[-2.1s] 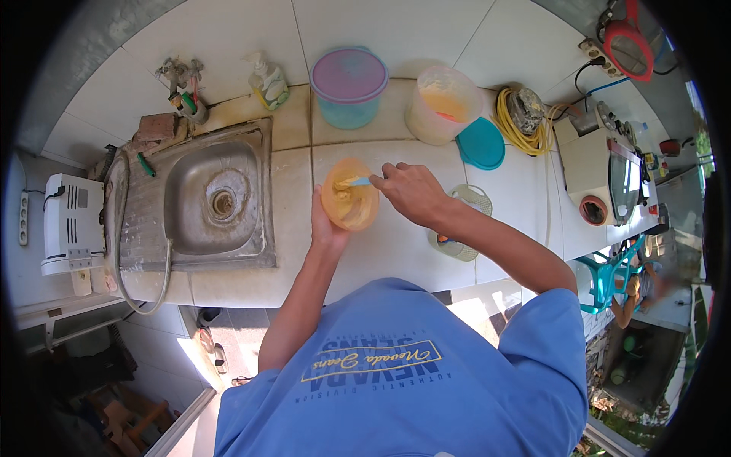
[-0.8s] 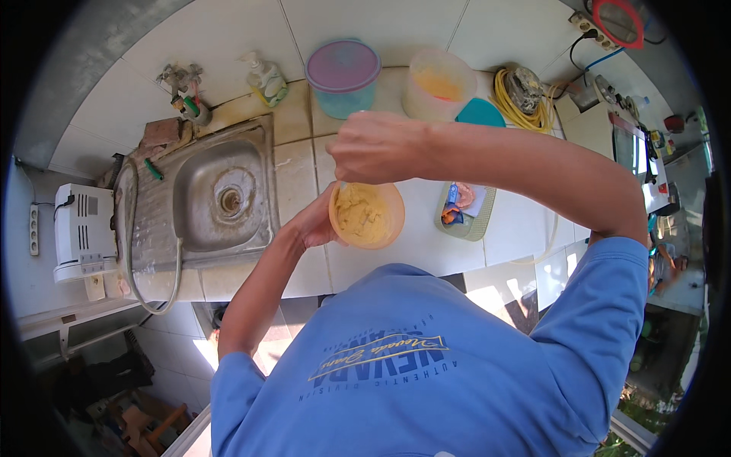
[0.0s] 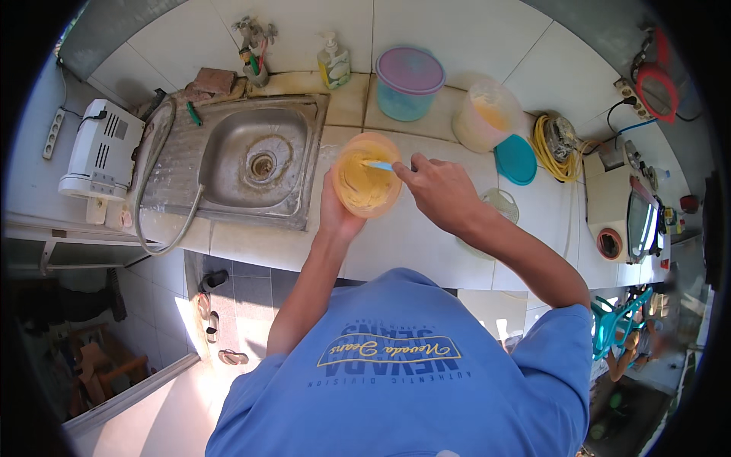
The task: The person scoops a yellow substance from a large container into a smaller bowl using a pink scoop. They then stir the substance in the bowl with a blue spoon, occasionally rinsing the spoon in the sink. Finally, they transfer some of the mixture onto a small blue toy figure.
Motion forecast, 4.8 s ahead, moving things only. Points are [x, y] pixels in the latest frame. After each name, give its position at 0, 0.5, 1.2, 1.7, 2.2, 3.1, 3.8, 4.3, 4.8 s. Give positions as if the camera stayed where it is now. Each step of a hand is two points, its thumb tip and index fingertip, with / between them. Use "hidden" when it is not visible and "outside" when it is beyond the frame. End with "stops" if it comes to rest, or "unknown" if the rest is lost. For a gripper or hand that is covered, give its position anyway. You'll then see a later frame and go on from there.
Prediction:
orange plastic bowl: [368, 176] [340, 227] [333, 249] [334, 244] [333, 249] [325, 254] [303, 255] [318, 256] [334, 240]
blue-handled spatula: [379, 166] [355, 206] [353, 234] [355, 267] [347, 245] hidden [325, 264] [333, 263] [354, 239]
left hand: [335, 165]/[361, 153] [309, 217]/[328, 201] [301, 252]/[315, 232] [307, 251]/[318, 233] [304, 253]/[315, 235] [293, 254]/[321, 242] [262, 261]/[295, 234] [284, 255]/[302, 231] [305, 249]/[315, 227]
right hand: [420, 195]/[410, 181] [381, 219]/[371, 212] [368, 248]/[372, 247] [371, 243]/[380, 246] [367, 245]/[368, 242] [364, 274]/[360, 268] [373, 251]/[346, 248] [369, 255]/[351, 248] [369, 242]/[375, 243]

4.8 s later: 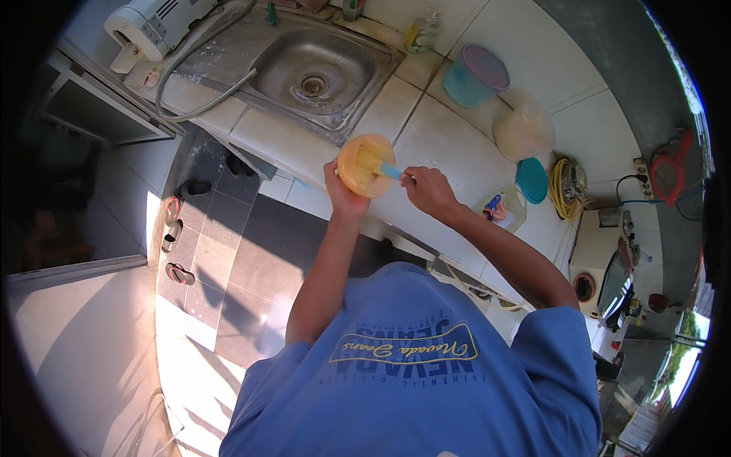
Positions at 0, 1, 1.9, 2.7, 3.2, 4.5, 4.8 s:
orange plastic bowl: [367, 166] [353, 163] [349, 151] [342, 150] [341, 158] stops
blue-handled spatula: [388, 170] [379, 147] [366, 176] [361, 170] [365, 143] [365, 164] [371, 172]
left hand: [335, 162]/[355, 146] [323, 157]/[340, 141] [322, 151]/[338, 133] [314, 149]/[329, 133] [313, 155]/[327, 140] [312, 158]/[325, 146] [312, 157]/[323, 141]
right hand: [402, 178]/[404, 183] [388, 166]/[398, 173] [383, 166]/[397, 181] [375, 159]/[390, 168] [372, 161]/[389, 171] [378, 164]/[392, 162] [383, 182]/[386, 183]

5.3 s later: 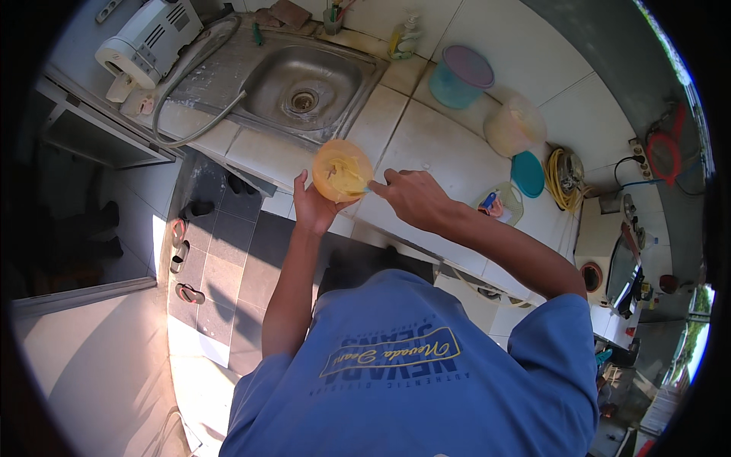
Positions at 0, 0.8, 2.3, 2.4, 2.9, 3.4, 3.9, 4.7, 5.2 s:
orange plastic bowl: [342, 171] [341, 164] [234, 211] [228, 212] [237, 195] [238, 215] [236, 205] [342, 208] [378, 207]
blue-handled spatula: [363, 186] [368, 176] [263, 218] [258, 219] [266, 204] [266, 226] [260, 224] [364, 234] [401, 230]
teal round lid: [527, 174] [527, 174] [527, 174] [527, 174] [527, 174] [527, 174] [527, 174] [522, 171] [539, 147]
left hand: [311, 172]/[334, 161] [300, 163]/[343, 150] [210, 207]/[231, 188] [204, 212]/[226, 193] [215, 190]/[238, 176] [218, 206]/[237, 194] [215, 198]/[238, 185] [321, 191]/[346, 187] [361, 190]/[381, 186]
right hand: [389, 193]/[385, 189] [413, 172]/[400, 167] [332, 31]/[329, 31] [323, 28]/[322, 29] [324, 32]/[331, 34] outside [295, 73]/[300, 67] [518, 194]/[517, 190] [546, 147]/[545, 148]

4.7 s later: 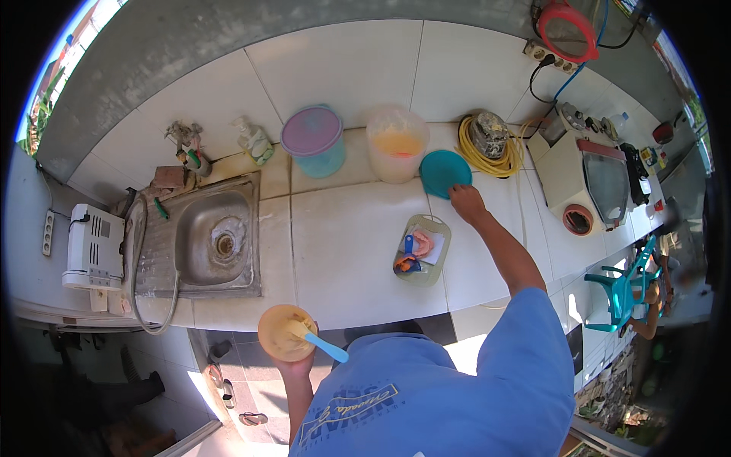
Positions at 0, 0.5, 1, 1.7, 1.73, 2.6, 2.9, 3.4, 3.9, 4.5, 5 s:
orange plastic bowl: [288, 332] [313, 317] [310, 328] [307, 326] [306, 328] [325, 316] [320, 307] [323, 316] [308, 327] [297, 341] [284, 322]
blue-handled spatula: [318, 342] [344, 324] [342, 333] [339, 330] [339, 332] [356, 324] [355, 323] [353, 323] [337, 334] [317, 348] [303, 338]
teal round lid: [445, 174] [440, 145] [397, 129] [402, 132] [398, 134] stops
left hand: [264, 330]/[282, 314] [290, 314]/[307, 298] [287, 329]/[302, 311] [285, 329]/[298, 311] [285, 329]/[299, 311] [301, 316]/[316, 298] [313, 314]/[327, 296] [299, 318]/[309, 301] [284, 333]/[293, 314] [273, 341]/[287, 323] [257, 329]/[266, 307]
right hand: [457, 197]/[454, 194] [447, 138]/[448, 139] [400, 156]/[399, 154] [369, 109]/[377, 84] [371, 121]/[379, 99] [432, 427]/[413, 426] outside outside outside outside [319, 346]/[314, 325]

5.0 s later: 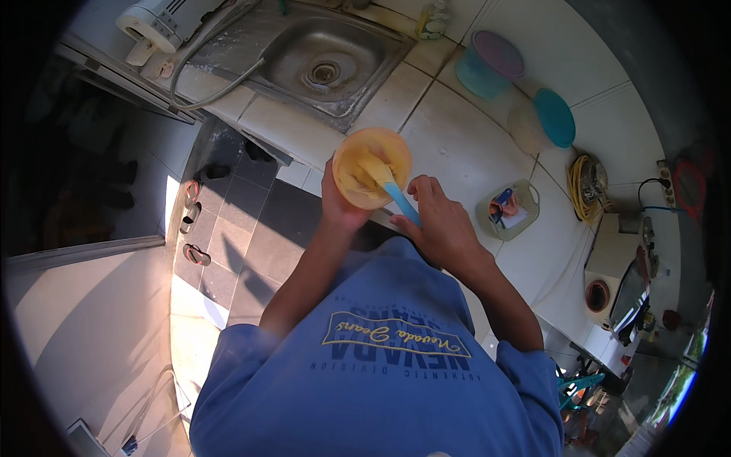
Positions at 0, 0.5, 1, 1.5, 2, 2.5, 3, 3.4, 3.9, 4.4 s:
orange plastic bowl: [371, 168] [392, 172] [396, 170] [394, 179] [392, 180] [395, 166] [418, 198] [405, 146] [406, 156] [415, 171]
blue-handled spatula: [395, 193] [423, 164] [407, 203] [417, 186] [421, 155] [420, 164] [427, 167] [446, 157] [434, 157] [426, 189]
left hand: [336, 154]/[365, 141] [361, 152]/[388, 142] [367, 158]/[389, 147] [367, 166]/[386, 155] [362, 167]/[381, 157] [361, 152]/[387, 146] [409, 155]/[429, 178] [373, 131]/[413, 133] [382, 134]/[409, 130] [389, 156]/[411, 150]
right hand: [406, 212]/[418, 189] [451, 186]/[442, 172] [431, 194]/[432, 201] [428, 186]/[435, 195] [437, 170]/[440, 165] [441, 182]/[436, 174] [456, 156]/[461, 153] [484, 179]/[473, 168] [467, 180]/[458, 161] [441, 193]/[441, 202]

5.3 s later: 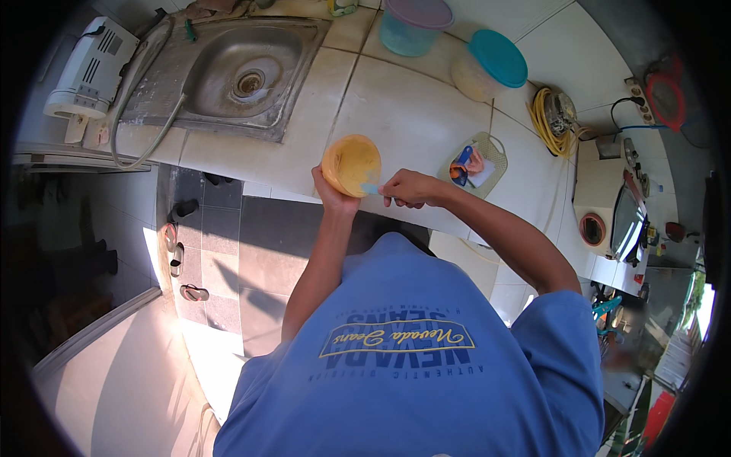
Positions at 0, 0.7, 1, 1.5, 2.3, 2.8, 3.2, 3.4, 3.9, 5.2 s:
orange plastic bowl: [352, 166] [351, 161] [349, 154] [350, 153] [327, 164] [330, 161] [337, 155] [352, 171] [360, 157] [370, 151]
blue-handled spatula: [370, 189] [380, 151] [374, 152] [374, 165] [354, 173] [355, 180] [356, 167] [362, 146] [375, 149] [399, 129]
left hand: [325, 165]/[342, 147] [320, 156]/[336, 141] [319, 155]/[336, 140] [324, 154]/[340, 137] [291, 159]/[314, 139] [292, 154]/[315, 134] [302, 154]/[324, 138] [317, 148]/[348, 146] [315, 145]/[347, 134] [333, 133]/[360, 122]
right hand: [385, 178]/[395, 187] [386, 166]/[397, 176] [383, 164]/[398, 173] [384, 148]/[399, 150] [365, 175]/[378, 181] [374, 177]/[371, 173] [385, 181]/[369, 169] [387, 147]/[370, 143] [409, 167]/[400, 162] [434, 167]/[419, 155]

